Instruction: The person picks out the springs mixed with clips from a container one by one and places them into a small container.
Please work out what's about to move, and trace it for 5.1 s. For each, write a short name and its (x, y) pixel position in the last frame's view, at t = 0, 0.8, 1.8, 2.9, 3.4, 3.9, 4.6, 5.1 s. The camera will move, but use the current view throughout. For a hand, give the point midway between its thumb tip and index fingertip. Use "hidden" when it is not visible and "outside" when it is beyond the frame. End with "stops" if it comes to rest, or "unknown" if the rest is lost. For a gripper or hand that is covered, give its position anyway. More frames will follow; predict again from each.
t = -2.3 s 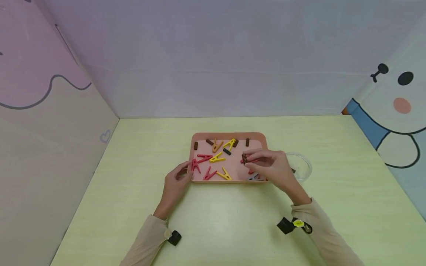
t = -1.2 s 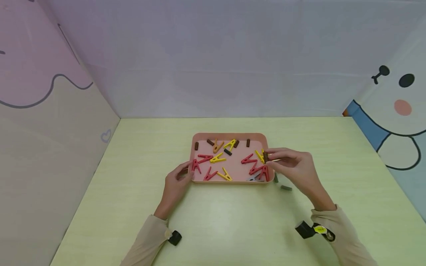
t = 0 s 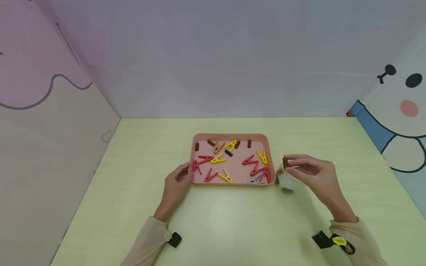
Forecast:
brown spring: (286, 163) (293, 167) (291, 172) (282, 185) (282, 185) hidden hidden hidden
right hand: (288, 167) (295, 172) (294, 172) (276, 161) (263, 158) (254, 156) (241, 154) (231, 152)

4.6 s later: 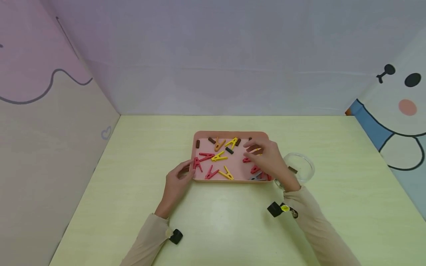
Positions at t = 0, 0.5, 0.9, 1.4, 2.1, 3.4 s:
right hand: (243, 151) (233, 149) (229, 148) (226, 149) stops

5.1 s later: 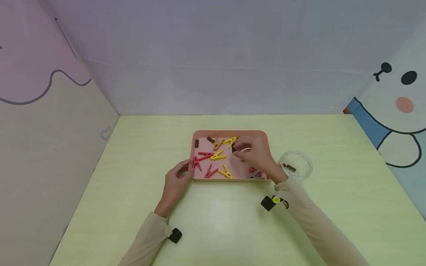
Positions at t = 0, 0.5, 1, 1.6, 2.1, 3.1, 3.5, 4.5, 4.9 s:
black spring: (234, 149) (240, 151) (245, 153) (254, 153) (264, 153) (281, 157) (286, 159) (287, 166) (287, 166)
right hand: (232, 151) (238, 154) (244, 157) (253, 158) (263, 158) (280, 162) (285, 164) (289, 160) (279, 150)

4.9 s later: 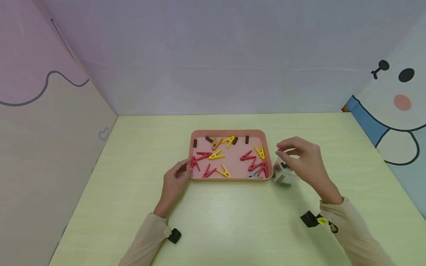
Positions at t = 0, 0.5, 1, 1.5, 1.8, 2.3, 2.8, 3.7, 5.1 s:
right hand: (276, 149) (262, 141) (250, 139) (242, 138) (240, 137) (234, 139) (234, 141) (236, 142) (240, 143)

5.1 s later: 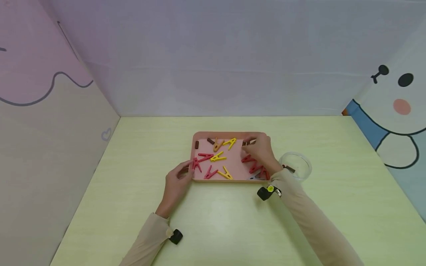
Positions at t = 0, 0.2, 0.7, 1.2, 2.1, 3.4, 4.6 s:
brown spring: (244, 143) (245, 143) (246, 142) (249, 143) (256, 147) (276, 153) (293, 161)
right hand: (242, 145) (242, 145) (243, 144) (246, 145) (255, 150) (274, 155) (291, 164)

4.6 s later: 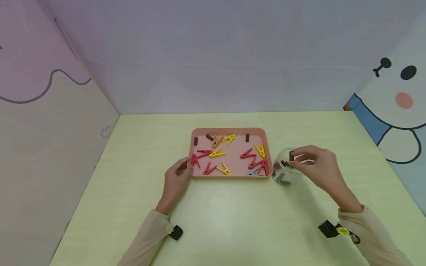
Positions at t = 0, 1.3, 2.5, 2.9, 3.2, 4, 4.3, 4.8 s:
brown spring: (292, 156) (290, 165) hidden hidden hidden hidden hidden hidden
right hand: (290, 159) (299, 161) (271, 141) (263, 138) (257, 135) (247, 135) (245, 136) (244, 139)

